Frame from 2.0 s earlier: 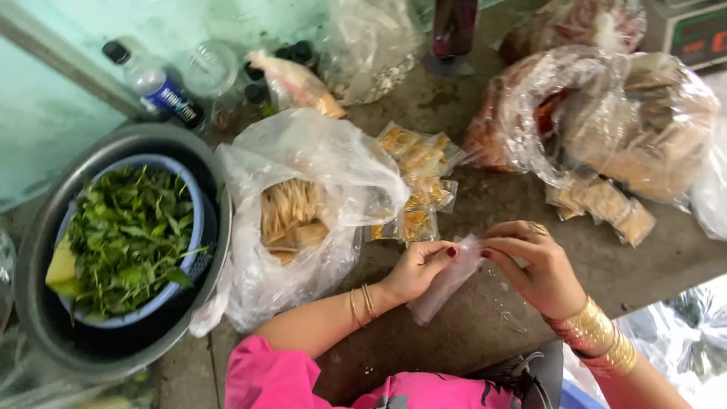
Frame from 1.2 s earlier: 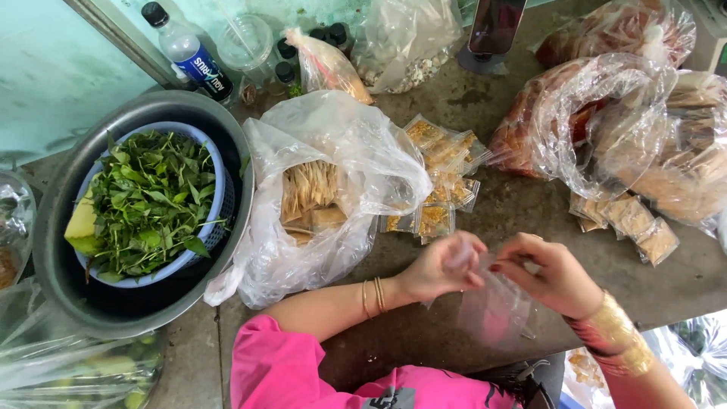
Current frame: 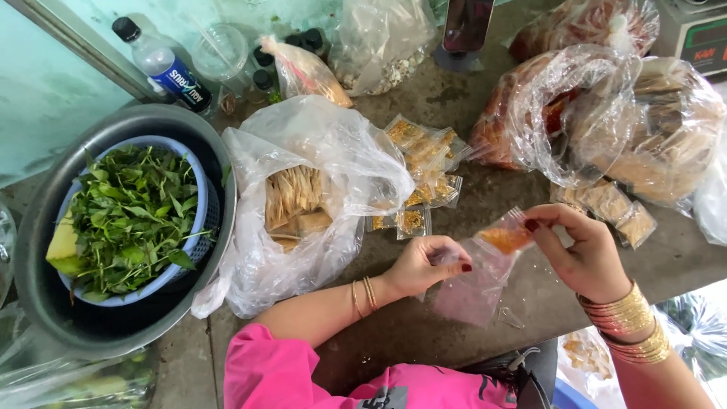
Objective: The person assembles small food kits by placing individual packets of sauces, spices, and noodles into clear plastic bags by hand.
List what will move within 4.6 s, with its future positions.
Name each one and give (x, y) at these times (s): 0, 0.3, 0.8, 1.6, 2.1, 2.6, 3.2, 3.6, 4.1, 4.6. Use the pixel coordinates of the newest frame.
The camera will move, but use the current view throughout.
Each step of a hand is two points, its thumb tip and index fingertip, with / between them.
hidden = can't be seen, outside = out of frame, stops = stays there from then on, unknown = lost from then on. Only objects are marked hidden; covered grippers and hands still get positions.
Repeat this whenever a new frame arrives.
small clear plastic bag: (474, 284) (472, 288) (492, 271) (502, 256) (496, 258) (494, 252) (501, 244) stops
orange spice packet: (505, 236) (481, 257) (480, 285) (478, 279) (477, 280) (480, 268) stops
tan seasoning packet: hidden hidden hidden (611, 217) (524, 249) (500, 248) (484, 257) stops
left hand: (469, 267)/(467, 265) (467, 269)/(470, 263) (472, 278)/(473, 272) (471, 267)/(472, 267) (469, 267)/(470, 265) (469, 269)/(479, 259) (465, 263)/(475, 256) (464, 261)/(475, 250) (463, 263)/(474, 251) (462, 262)/(466, 254)
right hand: (538, 226)/(527, 220) (505, 245)/(499, 239) (537, 256)/(529, 249) (644, 220)/(643, 210) (542, 245)/(545, 235) (534, 237)/(525, 235) (549, 131)/(539, 122) (541, 130)/(539, 130) (538, 132)/(536, 124) (602, 167)/(596, 171)

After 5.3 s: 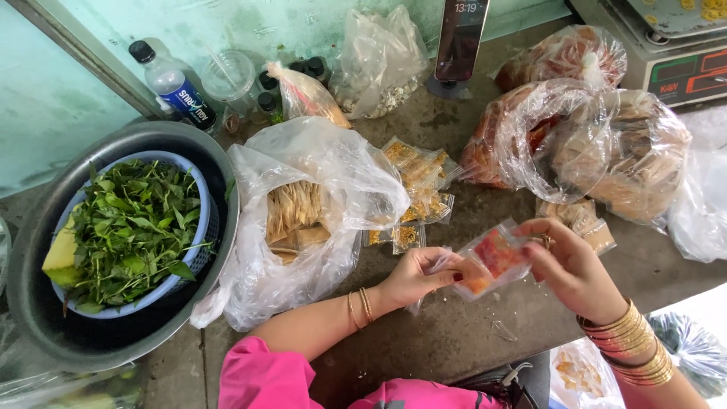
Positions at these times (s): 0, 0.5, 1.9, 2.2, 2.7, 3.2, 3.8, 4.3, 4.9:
small clear plastic bag: (488, 261) (482, 269) outside hidden hidden hidden hidden hidden hidden
small clear plastic bag: (416, 303) (416, 301) (453, 287) (482, 298) (476, 315) (476, 331) (474, 303) (472, 297) (469, 297)
pile of yellow spice packets: (420, 180) (420, 180) (420, 180) (420, 180) (420, 180) (434, 190) (463, 211) (471, 208) (471, 208)
orange spice packet: hidden hidden hidden hidden hidden hidden hidden (505, 257) (472, 294)
left hand: (459, 276)/(468, 265) (461, 276)/(466, 272) (456, 264)/(463, 272) (485, 274)/(488, 251) (486, 291)/(480, 292) (485, 311)/(486, 312) (476, 284)/(476, 280) (474, 276)/(471, 274) (472, 277)/(481, 263)
right hand: (528, 247)/(514, 236) (517, 256)/(522, 254) outside outside (499, 283)/(502, 280) (405, 198)/(385, 155) (484, 193)/(470, 166) (523, 254)/(518, 242) (488, 283)/(486, 268)

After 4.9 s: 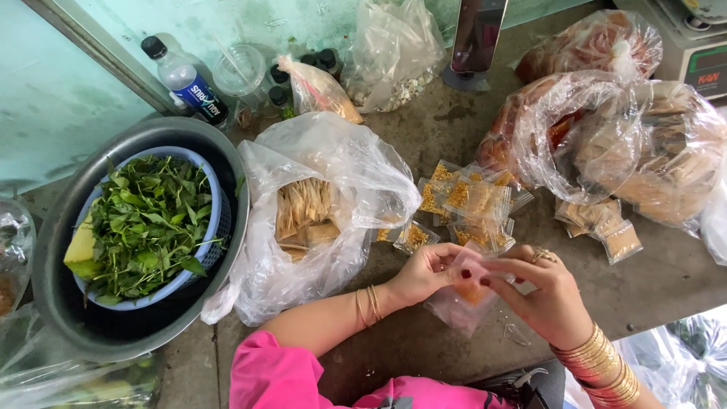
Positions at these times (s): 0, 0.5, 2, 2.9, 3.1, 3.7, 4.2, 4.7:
small clear plastic bag: (465, 293) (500, 265) (499, 270) (500, 272) (502, 274) (498, 273) (498, 277) (477, 283)
tan seasoning packet: (620, 242) (621, 234) (521, 261) (480, 284) (480, 285) (478, 285) (474, 285) hidden
red sauce packet: hidden hidden hidden hidden hidden (571, 174) (506, 266) (479, 282)
left hand: (469, 273)/(479, 259) (478, 298)/(488, 289) (477, 303)/(489, 289) stops
right hand: (484, 280)/(481, 265) (604, 240)/(629, 218) (537, 258)/(542, 247) (551, 150)/(544, 142) (534, 160)/(530, 154) (606, 183)/(604, 170) (531, 263)/(518, 252) (500, 286)/(496, 268)

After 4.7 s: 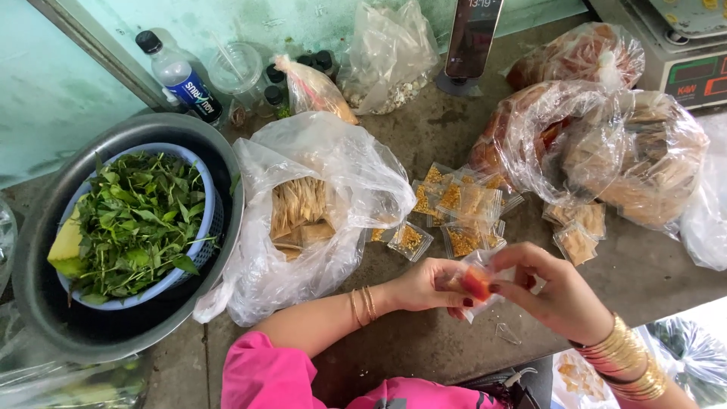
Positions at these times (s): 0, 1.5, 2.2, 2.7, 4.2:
left hand: (470, 305)/(485, 289) (361, 217)/(373, 231) (351, 218)/(307, 210) (323, 221)/(299, 196) (616, 310)/(621, 286)
right hand: (496, 288)/(493, 269) outside (503, 343)/(502, 339) (582, 253)/(575, 243) outside

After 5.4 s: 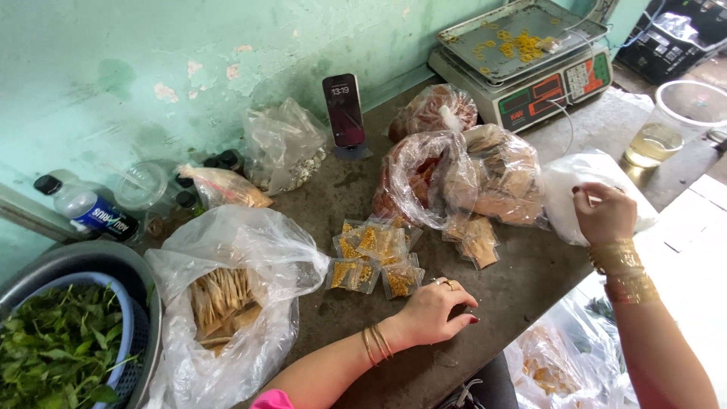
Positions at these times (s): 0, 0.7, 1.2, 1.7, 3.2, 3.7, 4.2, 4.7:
stack of small clear bags: hidden hidden (615, 187) (466, 293) (330, 306) (353, 307) (358, 294) (363, 298)
small clear plastic bag: hidden hidden hidden hidden (398, 331) (392, 325) (398, 315) (401, 316)
orange spice packet: hidden hidden hidden hidden hidden hidden (395, 279) (410, 251)
left hand: (475, 318)/(473, 307) (473, 317)/(474, 305) (481, 298)/(494, 308) (455, 307)/(462, 289) (356, 308)/(361, 304) (372, 308)/(373, 311) (382, 305)/(380, 299) (383, 308)/(385, 298)
right hand: (579, 188)/(579, 184) (574, 184)/(574, 184) (650, 204)/(643, 200) (494, 346)/(485, 328) (432, 314)/(425, 312) (403, 251)/(389, 246) (406, 248)/(403, 245) (431, 235)/(427, 232)

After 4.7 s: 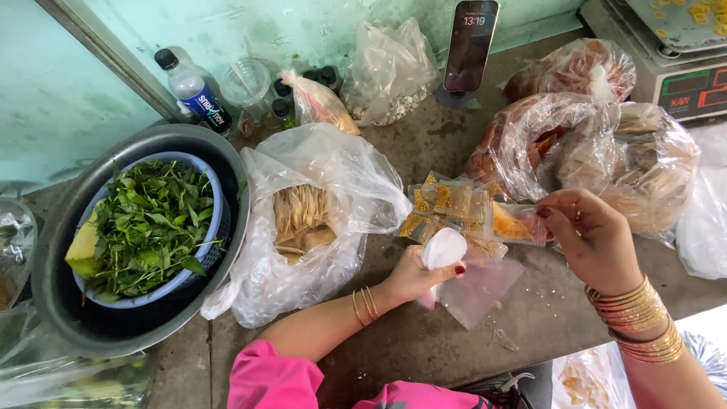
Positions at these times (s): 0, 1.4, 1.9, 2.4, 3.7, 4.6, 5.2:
small clear plastic bag: (477, 286) (490, 288) (504, 264) stops
orange spice packet: (515, 224) (482, 301) (483, 281) stops
tan seasoning packet: hidden hidden (582, 240) (616, 204) (529, 215) (541, 209) (537, 220)
right hand: (549, 213)/(544, 209) (511, 262)/(501, 255) (577, 241)/(593, 231) (609, 227)/(598, 227) (552, 214)/(560, 208) (558, 211)/(575, 206) (559, 221)/(570, 213)

